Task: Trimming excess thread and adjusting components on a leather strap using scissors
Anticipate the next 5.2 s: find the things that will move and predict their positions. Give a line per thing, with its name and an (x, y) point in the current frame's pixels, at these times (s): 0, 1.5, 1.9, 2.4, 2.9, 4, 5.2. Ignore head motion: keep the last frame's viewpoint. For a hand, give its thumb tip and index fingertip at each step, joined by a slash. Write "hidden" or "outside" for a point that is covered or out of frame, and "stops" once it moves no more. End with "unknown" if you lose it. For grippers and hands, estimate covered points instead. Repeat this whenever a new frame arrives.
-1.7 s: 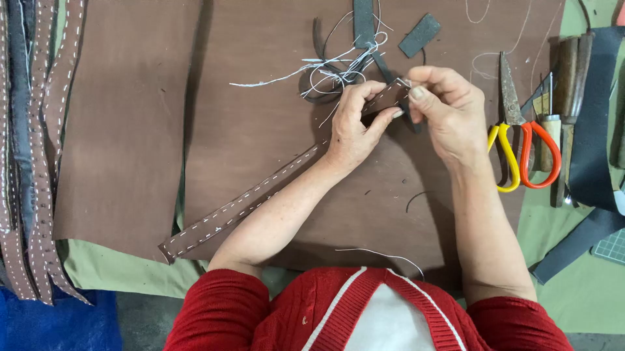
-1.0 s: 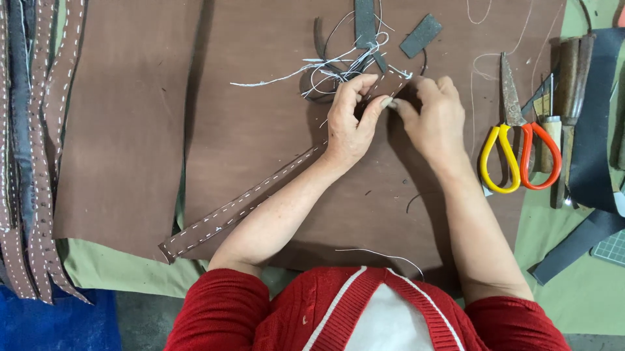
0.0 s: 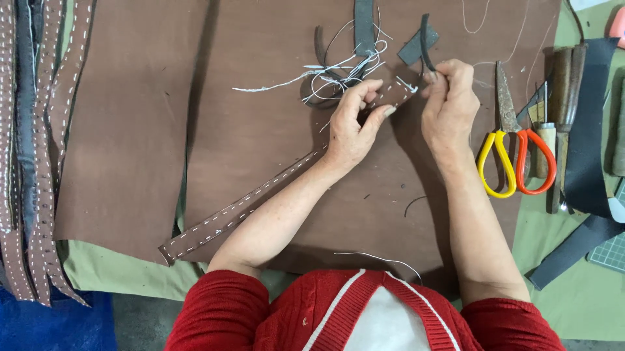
thin dark leather strip: (426, 51) (406, 79) (406, 78) (392, 71) (407, 70) (417, 78) (406, 73)
right hand: (441, 78)/(440, 71) (422, 86)/(417, 74) (422, 88)/(419, 71) (404, 95)/(403, 92) (410, 90)/(417, 91) (407, 93)/(408, 86) (400, 97)/(403, 84)

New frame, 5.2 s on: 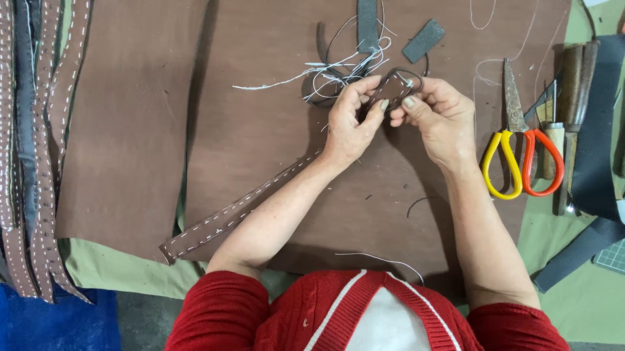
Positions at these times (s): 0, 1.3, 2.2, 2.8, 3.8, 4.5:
thin dark leather strip: (409, 71) (406, 66) (405, 67) (399, 67) (421, 92) (430, 93)
left hand: (388, 102)/(380, 76) (400, 113)/(380, 75) (402, 113)/(382, 78) (396, 109)/(381, 78) (397, 121)/(391, 90) (399, 121)/(390, 81)
right hand: (403, 96)/(405, 83) (407, 93)/(412, 81) (404, 96)/(408, 85) (397, 96)/(403, 77) (398, 120)/(404, 82) (402, 116)/(406, 86)

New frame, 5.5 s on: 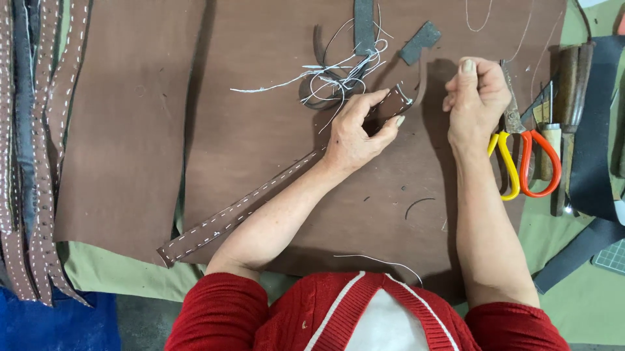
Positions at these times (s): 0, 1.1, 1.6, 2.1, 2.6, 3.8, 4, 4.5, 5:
brown leather strap with white stitching: (289, 176) (288, 179) (289, 178) (289, 176) (290, 175) (291, 176) (288, 175) (279, 185) (307, 177)
thin dark leather strip: (422, 86) (418, 91) (424, 92) (428, 97) (429, 99) (413, 123) stops
tangle of white thread and leather scraps: (339, 71) (339, 71) (339, 71) (339, 71) (339, 71) (339, 71) (339, 71) (339, 71) (341, 49)
left hand: (397, 120)/(386, 92) (395, 115)/(383, 94) (396, 120)/(390, 100) (397, 122)/(391, 99) (397, 123)/(393, 99) (395, 117)/(389, 95) (388, 115)/(384, 97) (370, 112)/(376, 106) (339, 86)/(343, 77)
right hand: (468, 61)/(461, 67) (455, 66)/(451, 68) (464, 64)/(457, 69) (451, 68)/(448, 71) (449, 67)/(447, 69) (447, 67)/(447, 67) (447, 69)/(441, 69) (402, 112)/(410, 113) (407, 115)/(412, 116)

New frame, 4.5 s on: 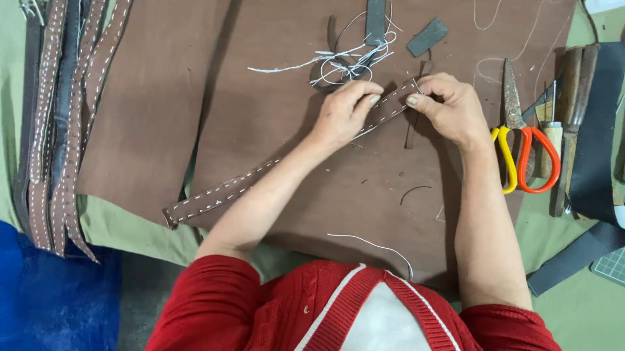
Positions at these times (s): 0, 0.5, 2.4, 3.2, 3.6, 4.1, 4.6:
brown leather strap with white stitching: (285, 162) (311, 155) (321, 148) (301, 161) (295, 163) (301, 155) (295, 167)
tangle of white thread and leather scraps: (350, 57) (354, 35) (394, 3) stops
left hand: (376, 96)/(382, 91) (349, 70)/(353, 61) (479, 116)/(440, 88) (472, 171)/(468, 153) (510, 199)/(515, 179) (507, 159)/(520, 137) (408, 78)/(410, 73)
right hand: (407, 100)/(415, 101) (411, 102)/(417, 104) (412, 97)/(417, 101) (415, 96)/(423, 97) (417, 91)/(422, 89) (414, 91)/(422, 92) (423, 102)/(426, 97)

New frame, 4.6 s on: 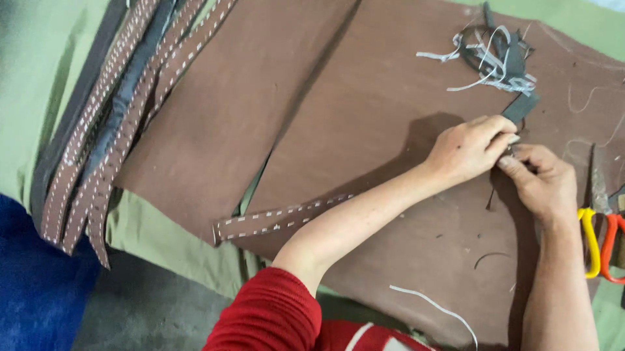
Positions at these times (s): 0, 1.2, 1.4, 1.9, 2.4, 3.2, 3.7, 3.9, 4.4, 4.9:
brown leather strap with white stitching: (352, 197) (323, 202) (320, 207) (321, 206) (317, 206) (323, 204) (326, 200) (328, 202) (348, 180) (348, 180)
thin dark leather strip: (495, 180) (495, 180) (495, 180) (495, 180) (495, 180) (495, 180) (495, 180) (495, 180) (495, 180) (542, 108)
scissors with yellow and orange handles: (602, 213) (602, 213) (602, 213) (602, 213) (624, 227) outside (610, 179) outside outside (572, 169)
left hand: (513, 136)/(512, 132) (500, 157)/(516, 126) (501, 155)/(514, 126) (502, 149)/(513, 130) (499, 149)/(503, 127) (522, 152)/(515, 138) (511, 140)/(514, 115) (507, 142)/(518, 119) (526, 134)/(540, 124) (529, 104)/(521, 103)
right hand: (504, 161)/(508, 157) (501, 145)/(504, 148) (503, 143)/(506, 149) (517, 140)/(524, 133) (595, 184)/(600, 167) (618, 227)/outside (593, 178)/(613, 164) outside outside (557, 178)/(596, 160)

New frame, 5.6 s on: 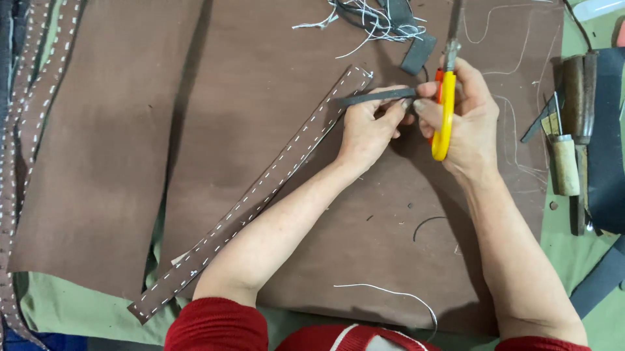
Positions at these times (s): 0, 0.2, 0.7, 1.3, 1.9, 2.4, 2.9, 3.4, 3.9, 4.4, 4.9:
thin dark leather strip: (383, 95) (408, 85) (441, 90) (371, 50) (394, 62) (419, 86) (385, 73) (380, 76) (396, 96) (356, 48) (343, 18)
scissors with yellow and orange handles: (448, 72) (458, 66) (465, 63) (434, 82) (454, 84) (462, 82) (437, 94) (434, 95) (438, 92) (436, 93) (411, 109)
left hand: (404, 102)/(411, 93) (412, 113)/(415, 99) (426, 124)/(422, 129) (384, 74)/(383, 69) (401, 80)/(402, 79) (409, 87)/(420, 91) (369, 47)/(387, 42) (364, 40)/(379, 34) (402, 77)/(401, 99) (373, 58)/(378, 47) (354, 41)/(348, 19)
right hand: (418, 105)/(439, 61) (426, 91)/(444, 61) (434, 88)/(449, 58) (424, 100)/(424, 81) (420, 111)/(442, 79) (426, 108)/(445, 78) (407, 123)/(419, 90) (406, 126)/(415, 92) (409, 120)/(423, 87) (408, 116)/(420, 90) (382, 143)/(409, 90)

